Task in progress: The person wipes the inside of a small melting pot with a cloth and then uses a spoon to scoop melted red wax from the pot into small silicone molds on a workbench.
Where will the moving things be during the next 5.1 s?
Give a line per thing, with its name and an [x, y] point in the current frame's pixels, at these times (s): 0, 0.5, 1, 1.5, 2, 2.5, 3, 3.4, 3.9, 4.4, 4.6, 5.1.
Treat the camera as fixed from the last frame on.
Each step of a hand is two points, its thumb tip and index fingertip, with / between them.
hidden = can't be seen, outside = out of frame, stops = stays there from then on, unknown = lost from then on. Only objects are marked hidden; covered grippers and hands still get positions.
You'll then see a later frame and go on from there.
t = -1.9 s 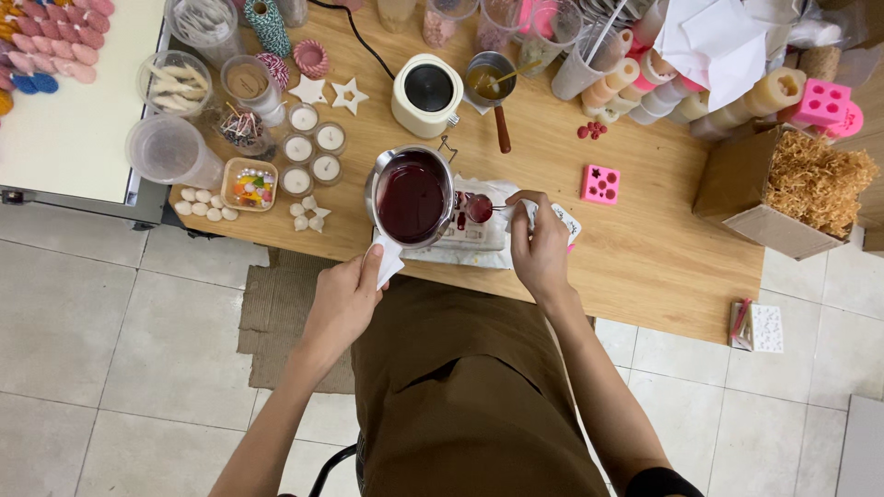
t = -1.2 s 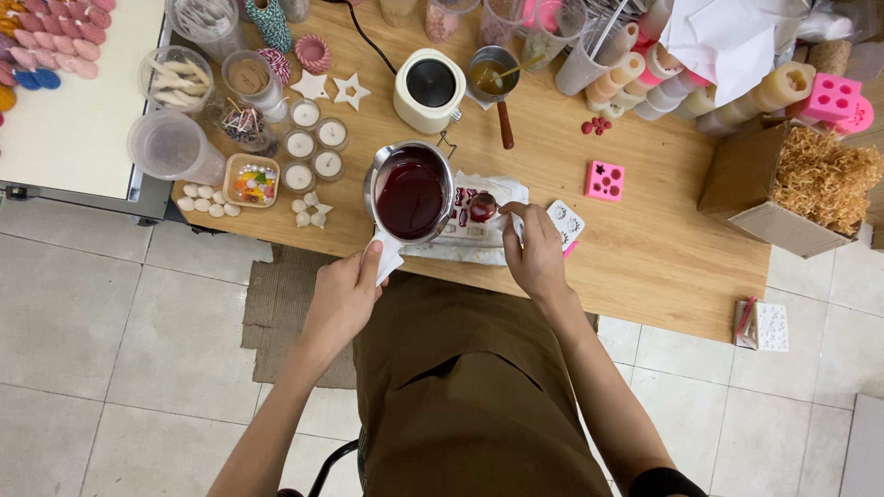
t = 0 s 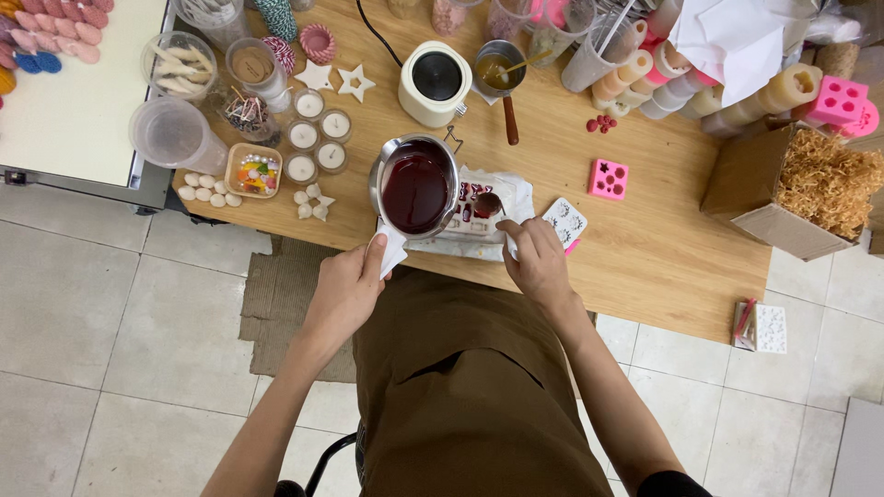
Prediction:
steel melting pot with tissue-wrapped handle: [414, 186] [417, 187] [425, 190] [426, 191] [419, 188] [386, 171] stops
small metal spoon with tissue-wrapped handle: [490, 207] [496, 190] [450, 188] [448, 191] [450, 187] [459, 211] stops
left hand: [382, 237]/[384, 281] [383, 238]/[385, 282] [392, 241]/[390, 285] [393, 242]/[392, 286] [388, 239]/[388, 282] [361, 227]/[369, 270] stops
right hand: [506, 242]/[503, 224] [545, 196]/[537, 191] [478, 193]/[476, 180] [479, 189]/[477, 179] [492, 179]/[485, 176] [496, 207]/[490, 202] [481, 223]/[480, 213] [481, 227]/[478, 215] [482, 227]/[479, 215] [481, 232]/[475, 220] stops

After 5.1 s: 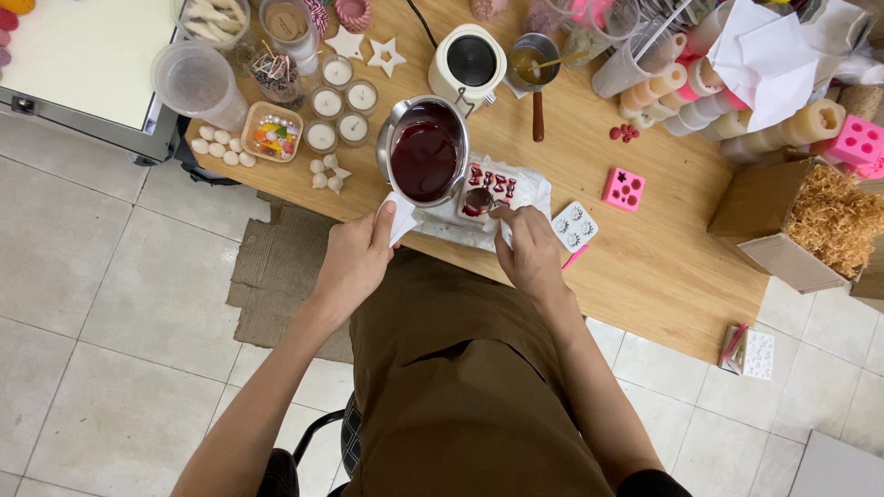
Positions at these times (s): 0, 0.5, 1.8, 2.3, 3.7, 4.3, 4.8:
steel melting pot with tissue-wrapped handle: [423, 152] [422, 153] [447, 169] [447, 170] [438, 162] stops
small metal spoon with tissue-wrapped handle: [482, 202] [483, 202] [466, 169] [469, 167] [507, 209] stops
left hand: [391, 204]/[392, 250] [390, 205]/[392, 252] [411, 218]/[405, 261] [411, 219]/[405, 263] [402, 213]/[399, 257] stops
right hand: [501, 229]/[499, 214] [500, 233]/[498, 217] [495, 171]/[496, 158] [502, 164]/[501, 156] [531, 229]/[531, 216] [525, 237]/[525, 222] [532, 230]/[534, 218]

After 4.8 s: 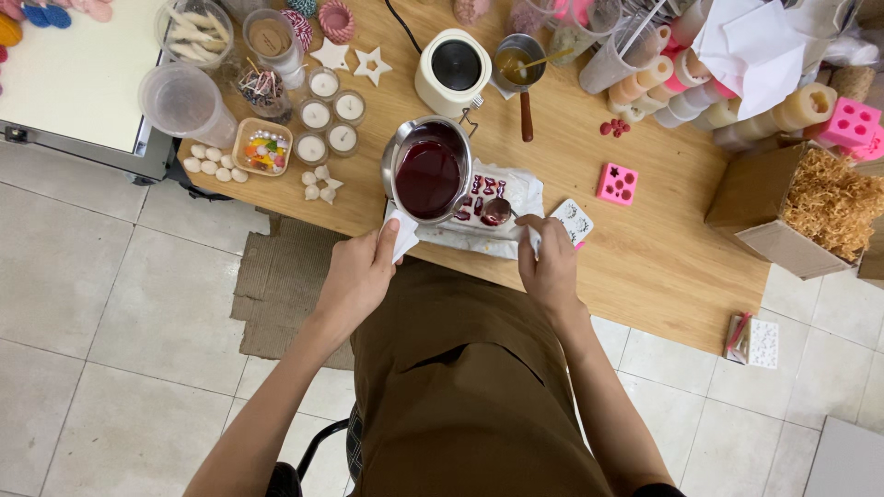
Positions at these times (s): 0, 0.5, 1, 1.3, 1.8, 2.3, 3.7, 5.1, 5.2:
small metal spoon with tissue-wrapped handle: [500, 213] [523, 186] [505, 175] [504, 175] [506, 173] [514, 180] [489, 175] [478, 170] [477, 171]
right hand: [525, 232]/[526, 220] [582, 186]/[570, 182] [529, 200]/[526, 185] [522, 205]/[519, 190] [534, 200]/[532, 184] [536, 209]/[534, 195] [508, 212]/[504, 195] [498, 209]/[493, 191] [498, 213]/[487, 195]

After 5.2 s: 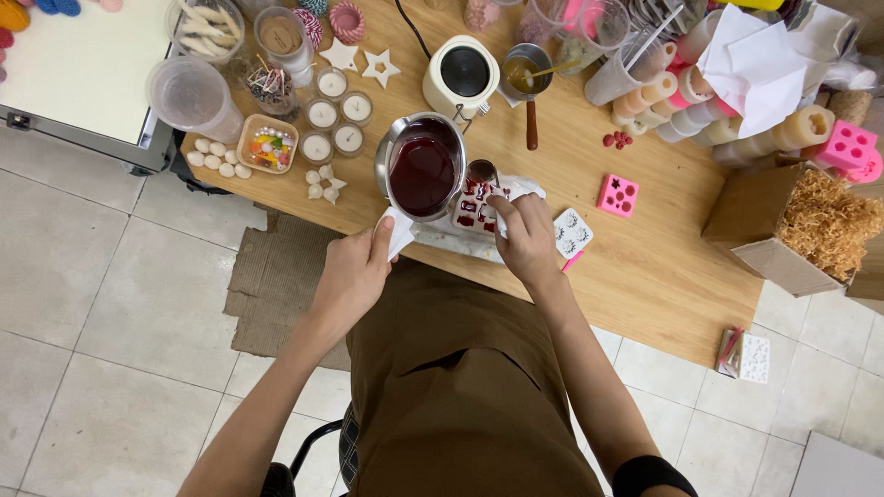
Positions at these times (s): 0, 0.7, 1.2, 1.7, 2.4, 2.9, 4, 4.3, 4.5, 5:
steel melting pot with tissue-wrapped handle: [421, 167] [418, 165] [416, 165] [414, 164] [414, 164] [413, 167] [418, 170] [430, 161] [431, 146] [452, 101]
small metal spoon with tissue-wrapped handle: [483, 173] [483, 174] [489, 190] [475, 202] [478, 203] [477, 207] [489, 187] [453, 158] [449, 157] [460, 122]
left hand: [388, 219]/[390, 262] [386, 217]/[388, 260] [384, 219]/[388, 260] [384, 218]/[387, 259] [384, 217]/[384, 260] [383, 217]/[383, 261] [386, 221]/[386, 266] [387, 215]/[392, 259] [390, 198]/[396, 243] [413, 139]/[413, 178]
right hand: [503, 216]/[494, 197] [498, 217]/[488, 208] [526, 218]/[522, 209] [492, 249]/[480, 237] [493, 253]/[480, 241] [495, 258]/[484, 246] [516, 230]/[514, 219] [504, 159]/[493, 149] [495, 139]/[489, 127] [493, 116]/[510, 99]

